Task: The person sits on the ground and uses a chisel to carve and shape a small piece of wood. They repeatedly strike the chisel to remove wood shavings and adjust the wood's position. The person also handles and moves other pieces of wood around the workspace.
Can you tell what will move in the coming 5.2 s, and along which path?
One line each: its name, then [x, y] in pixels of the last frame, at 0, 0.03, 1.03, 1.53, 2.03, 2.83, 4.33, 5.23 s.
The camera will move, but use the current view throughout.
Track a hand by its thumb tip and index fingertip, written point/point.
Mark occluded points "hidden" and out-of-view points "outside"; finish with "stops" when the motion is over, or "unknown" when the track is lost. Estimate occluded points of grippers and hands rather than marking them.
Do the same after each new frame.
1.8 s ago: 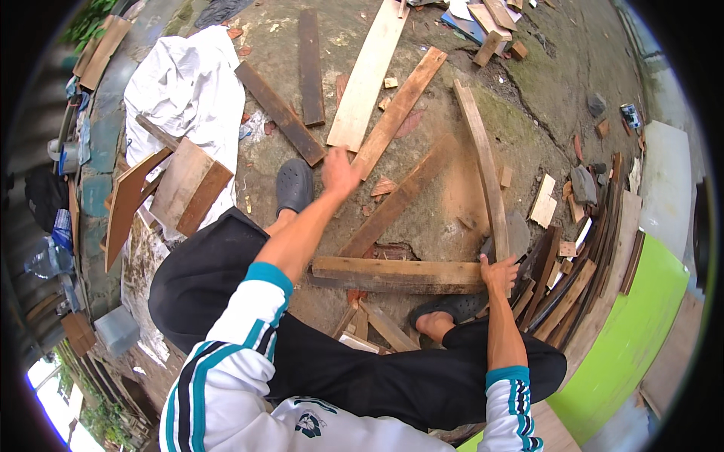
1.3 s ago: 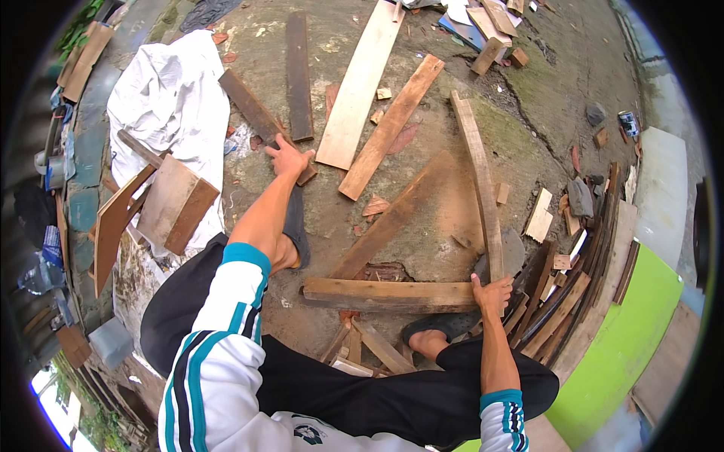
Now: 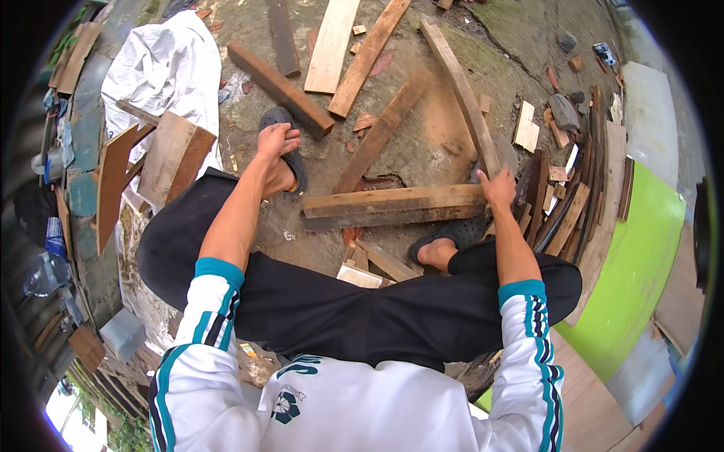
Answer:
dark plank with reddish edge: [281, 89] [281, 89] [281, 89] [287, 72] [286, 77] [284, 84] [280, 85] [358, 37]
long pale wooden beam: [465, 102] [467, 102] [478, 119] [478, 119] [466, 99] [476, 147] [479, 137] [445, 113]
yellowish wooden beam: [394, 205] [394, 205] [376, 193] [353, 206] [370, 201] stops
left hand: [289, 125]/[289, 129] [293, 122]/[292, 125] [352, 170]/[338, 158] [340, 118]/[319, 97] [328, 138]/[306, 119] [337, 131]/[309, 128] [319, 115]/[283, 113] [423, 119]/[397, 119]
right hand: [480, 173]/[507, 166] [475, 171]/[501, 161] [394, 197]/[391, 178] [418, 179]/[428, 157] [480, 172]/[498, 162] [473, 163]/[472, 168] [464, 163]/[473, 165] [437, 128]/[442, 138]

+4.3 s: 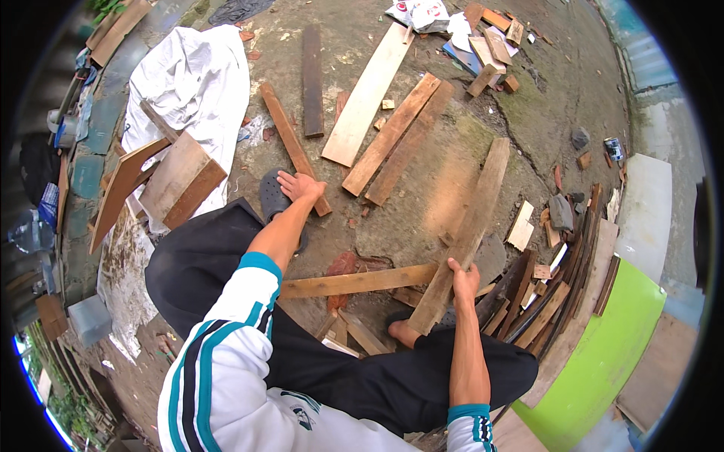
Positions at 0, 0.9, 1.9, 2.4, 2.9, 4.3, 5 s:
dark plank with reddish edge: [293, 147] [374, 121] stops
long pale wooden beam: [469, 235] [441, 207] [447, 231] [434, 218] [439, 211] [401, 194] [421, 221]
long dark wooden beam: hidden hidden [476, 321] [475, 315] [538, 277] [477, 250] [470, 227]
left hand: [324, 186]/[291, 175] [422, 222]/[397, 211] [440, 288]/[427, 264] [418, 259]/[420, 259] [415, 244]/[428, 259] [353, 235]/[339, 230] [392, 297]/[381, 260]
right hand: [450, 260]/[458, 261] [433, 228]/[435, 234] [451, 347]/[464, 352] [456, 344]/[468, 343] [531, 310]/[555, 304] [509, 243]/[489, 238] [489, 210]/[475, 207]

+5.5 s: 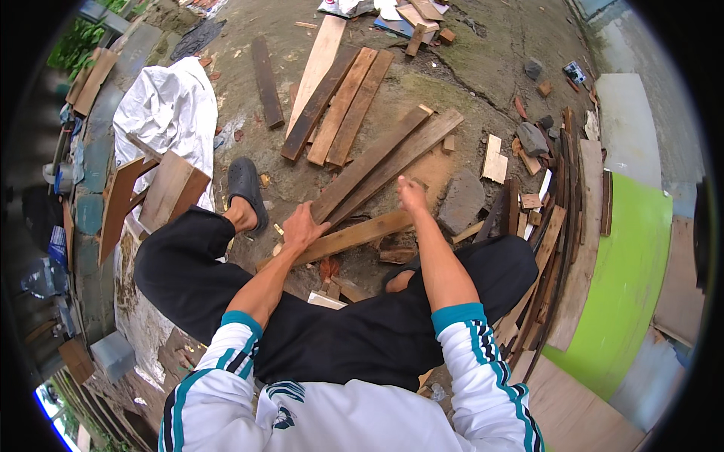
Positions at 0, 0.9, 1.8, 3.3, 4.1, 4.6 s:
brown wooden plank: [360, 107] [360, 107] [360, 107] [360, 107] [350, 116] [300, 120]
left hand: [329, 225]/[310, 201] [294, 194]/[292, 203] [315, 221]/[312, 216] [308, 191]/[305, 202] [307, 143]/[305, 152] [246, 68]/[276, 64]
right hand: [400, 175]/[401, 180] [400, 208]/[407, 216] [390, 228]/[398, 224] [351, 164]/[369, 162] [318, 164]/[351, 154] [330, 214]/[350, 182]

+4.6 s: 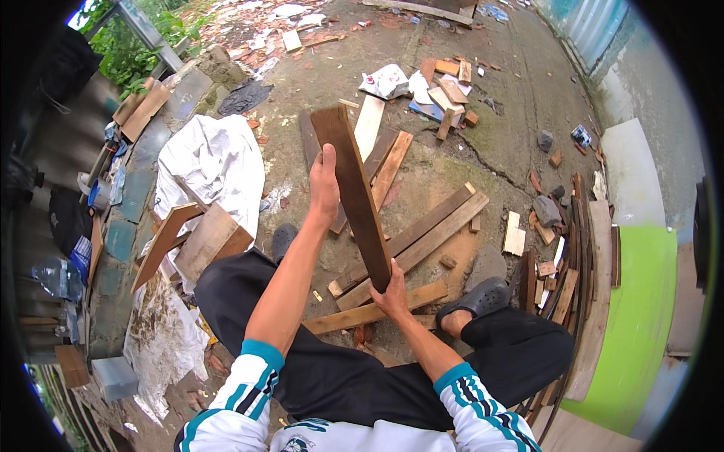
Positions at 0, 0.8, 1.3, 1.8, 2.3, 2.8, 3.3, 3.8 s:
brown wooden plank: [356, 198] [362, 220] [368, 218] [368, 216] [375, 221] [402, 239] [405, 248] [366, 238]
left hand: [323, 147]/[344, 146] [268, 176]/[291, 155] [252, 186]/[273, 170] [251, 220]/[260, 210] [280, 229]/[293, 232] [297, 238]/[307, 251] [381, 242]/[371, 222] [378, 248]/[365, 219]
right hand: [372, 284]/[394, 256] [421, 268]/[447, 253] [444, 247]/[484, 242] [461, 228]/[484, 195] [429, 239]/[485, 186] [477, 212]/[489, 197] [455, 213]/[464, 202] [432, 239]/[433, 243]

